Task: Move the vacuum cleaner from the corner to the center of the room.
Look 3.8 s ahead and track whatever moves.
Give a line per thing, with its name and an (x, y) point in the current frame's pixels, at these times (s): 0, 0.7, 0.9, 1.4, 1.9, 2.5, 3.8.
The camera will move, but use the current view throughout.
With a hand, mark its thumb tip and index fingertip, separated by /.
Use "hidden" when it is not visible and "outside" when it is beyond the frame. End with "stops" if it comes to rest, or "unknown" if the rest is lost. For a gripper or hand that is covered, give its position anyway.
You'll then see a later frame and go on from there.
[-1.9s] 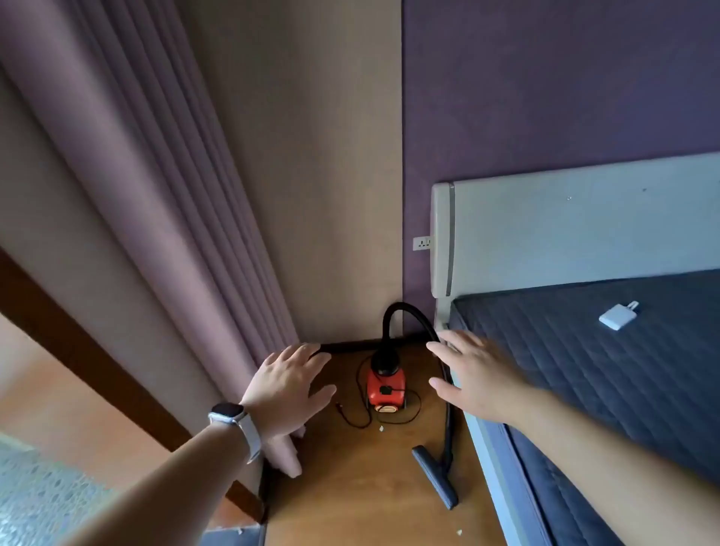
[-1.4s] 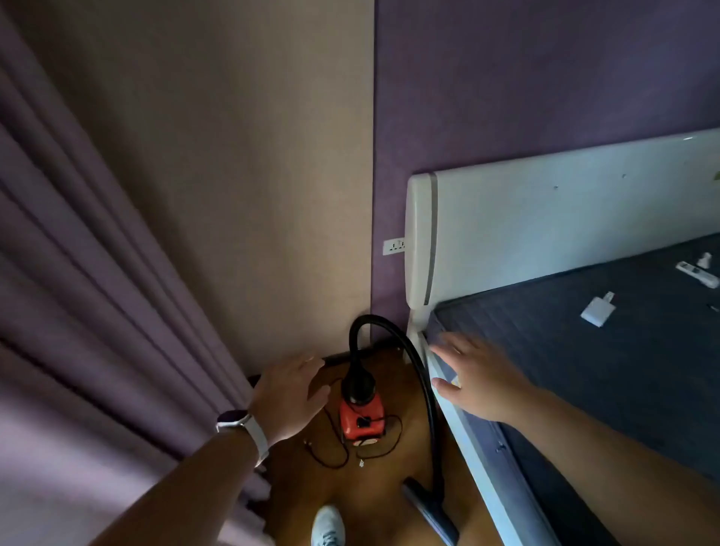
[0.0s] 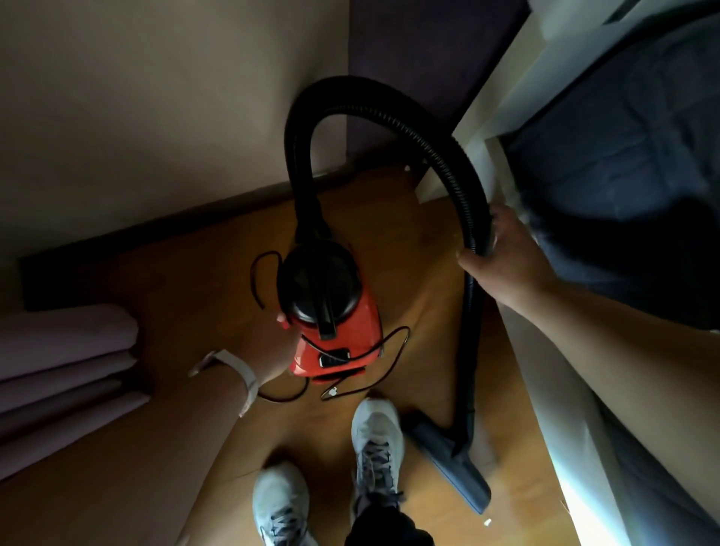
red and black vacuum cleaner: (331, 311) (331, 311) (331, 311) (336, 313) (331, 314) (326, 359) hidden
black vacuum hose with nozzle: (468, 197) (430, 201) (429, 197) (423, 211) (425, 208) (696, 200) hidden
black power cord with plug: (205, 364) (270, 396) (227, 359) (246, 356) (228, 364) (348, 430) hidden
left hand: (295, 324)/(292, 326) (287, 308)/(287, 317) (313, 296)/(309, 301) (330, 278)/(307, 259) (328, 290)/(327, 280) (351, 365)/(357, 326) unknown
right hand: (458, 254)/(478, 218) (421, 263)/(434, 258) (420, 258)/(435, 248) (412, 268)/(426, 259) (414, 273)/(431, 275) (585, 410)/(639, 393) unknown

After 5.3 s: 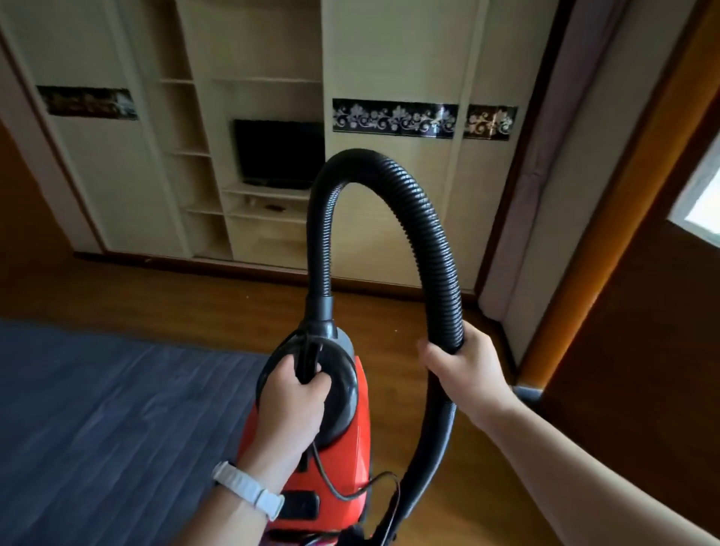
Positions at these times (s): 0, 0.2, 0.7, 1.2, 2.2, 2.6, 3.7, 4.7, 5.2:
red and black vacuum cleaner: (319, 439) (353, 399) (418, 307) (431, 275) (380, 216) (366, 199) (265, 186) (203, 178) (148, 178)
black vacuum hose with nozzle: (436, 265) (470, 255) (498, 213) (494, 197) (417, 164) (389, 151) (275, 137) (190, 139) (138, 138)
black power cord with plug: (347, 496) (371, 454) (432, 339) (443, 295) (389, 227) (376, 208) (277, 192) (217, 182) (162, 181)
left hand: (319, 376)/(320, 374) (349, 350)/(353, 347) (407, 277)/(411, 276) (423, 246)/(425, 248) (376, 201)/(377, 203) (359, 185)/(357, 187) (257, 174)/(255, 178) (188, 171)/(188, 171) (133, 170)/(133, 170)
right hand: (420, 349)/(432, 349) (451, 315)/(459, 322) (490, 250)/(497, 252) (486, 226)/(494, 226) (415, 181)/(418, 182) (388, 166)/(391, 166) (279, 153)/(282, 154) (198, 150)/(203, 151) (147, 150)/(151, 149)

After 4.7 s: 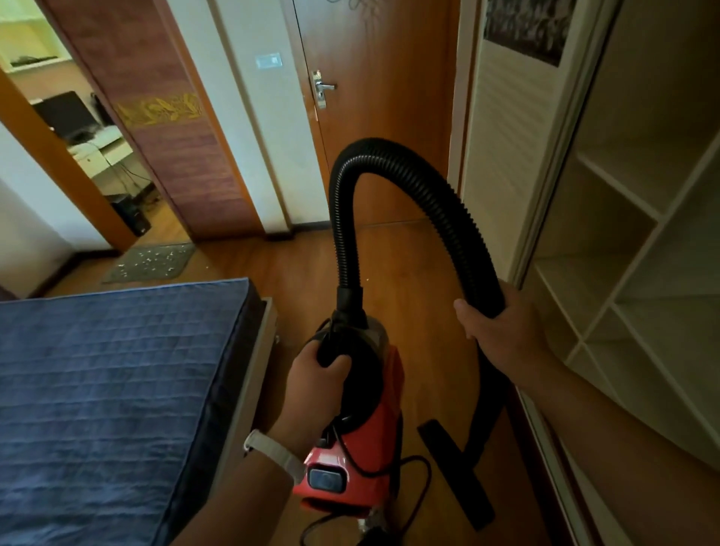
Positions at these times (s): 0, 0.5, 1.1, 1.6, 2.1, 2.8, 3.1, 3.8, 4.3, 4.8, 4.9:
red and black vacuum cleaner: (353, 417) (327, 278) (334, 215) (331, 175) (293, 161) (255, 148) (242, 136) (201, 142) (150, 151) (126, 154) (119, 152)
black vacuum hose with nozzle: (466, 245) (396, 163) (378, 130) (355, 99) (309, 97) (259, 90) (240, 86) (184, 97) (138, 102) (107, 114) (100, 114)
black power cord with plug: (371, 474) (338, 305) (345, 230) (344, 185) (305, 167) (268, 152) (255, 140) (213, 143) (165, 152) (140, 154) (133, 153)
left hand: (343, 358)/(342, 357) (324, 245)/(323, 244) (329, 192)/(328, 192) (319, 156)/(316, 159) (286, 147)/(284, 150) (245, 136)/(243, 139) (230, 128)/(228, 127) (185, 135)/(183, 134) (138, 143)/(136, 144) (110, 149)/(108, 149) (102, 147)/(100, 147)
right hand: (456, 301)/(470, 317) (391, 203)/(397, 205) (376, 156)/(380, 153) (358, 123)/(361, 120) (314, 117)/(317, 115) (266, 107)/(268, 102) (249, 102)/(251, 97) (194, 109)/(197, 109) (150, 116)/(154, 115) (120, 126)/(121, 123) (113, 125)/(115, 122)

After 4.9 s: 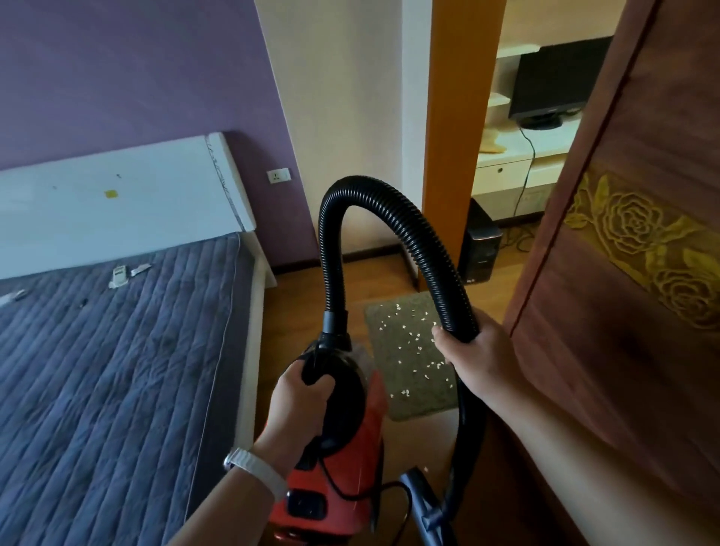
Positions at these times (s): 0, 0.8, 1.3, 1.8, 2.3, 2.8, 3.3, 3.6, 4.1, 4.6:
red and black vacuum cleaner: (333, 442) (265, 280) (248, 230) (265, 187) (267, 179) (290, 203) (321, 234) (331, 247) (339, 258) (340, 256)
black vacuum hose with nozzle: (441, 272) (294, 151) (269, 121) (291, 105) (294, 105) (317, 138) (343, 173) (351, 189) (363, 203) (358, 211)
black power cord with plug: (351, 496) (279, 307) (259, 250) (272, 201) (272, 188) (294, 210) (324, 243) (325, 228) stops
left hand: (328, 376)/(326, 369) (269, 255)/(269, 252) (251, 210)/(251, 209) (265, 173)/(266, 173) (273, 169)/(273, 169) (296, 198)/(297, 197) (325, 230)/(324, 229) (336, 242)/(336, 243) (345, 251)/(345, 252) (343, 250)/(346, 248)
right hand: (434, 331)/(444, 337) (317, 203)/(322, 205) (290, 171)/(292, 167) (303, 148)/(306, 148) (307, 143)/(309, 142) (328, 170)/(331, 170) (354, 191)/(357, 191) (362, 201)/(363, 199) (374, 214)/(375, 212) (368, 224)/(371, 220)

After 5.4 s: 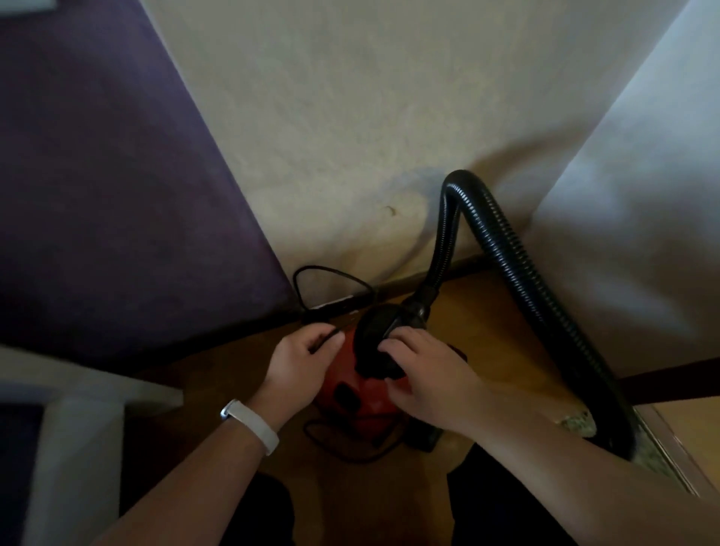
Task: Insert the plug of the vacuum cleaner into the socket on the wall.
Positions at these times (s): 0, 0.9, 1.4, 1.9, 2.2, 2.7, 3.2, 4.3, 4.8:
black power cord with plug: (321, 335) (250, 403) (268, 425) (281, 400) (310, 350) (282, 333) (183, 266) (224, 292) (239, 300)
left hand: (343, 332)/(349, 336) (267, 310)/(276, 329) (277, 339)/(285, 359) (254, 295)/(261, 301) (274, 295)/(279, 291) (282, 305)/(283, 300) (240, 286)/(266, 298) (261, 314)/(267, 319) (228, 261)/(222, 300)
right hand: (386, 379)/(375, 347) (353, 322)/(348, 340) (321, 302)/(320, 322) (347, 339)/(340, 355) (356, 340)/(378, 350) (305, 376)/(334, 391) (332, 400)/(340, 388) (305, 276)/(317, 296) (288, 275)/(281, 288)

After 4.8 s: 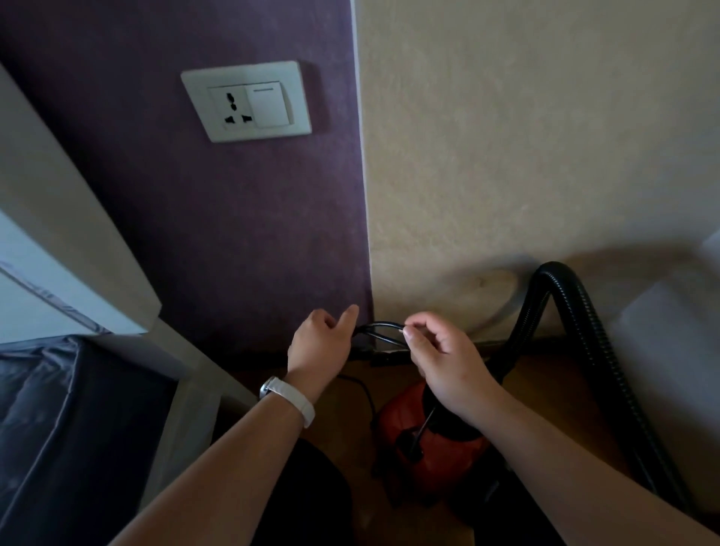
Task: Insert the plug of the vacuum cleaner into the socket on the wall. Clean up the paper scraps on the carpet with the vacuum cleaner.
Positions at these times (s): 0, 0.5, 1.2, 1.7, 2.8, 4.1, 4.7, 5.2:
red and black vacuum cleaner: (436, 437) (436, 437) (436, 437) (436, 437) (436, 437) (436, 437) (455, 430) (451, 435)
black vacuum hose with nozzle: (596, 351) (596, 351) (596, 351) (596, 351) (596, 351) (596, 351) (596, 351) (615, 473)
black power cord with plug: (360, 338) (328, 286) (251, 174) (235, 126) (234, 128) (240, 125) (240, 125) hidden
left hand: (353, 304)/(341, 333) (346, 299)/(358, 310) (257, 188)/(277, 203) (237, 129)/(249, 158) (233, 129)/(248, 155) (368, 331)/(365, 327) (479, 409)/(469, 381) (476, 400)/(463, 394)
right hand: (406, 327)/(400, 337) (394, 348)/(397, 360) (283, 242)/(298, 275) (252, 210)/(282, 242) (265, 213)/(280, 241) (377, 319)/(379, 316) (518, 465)/(533, 442) (531, 519)/(544, 500)

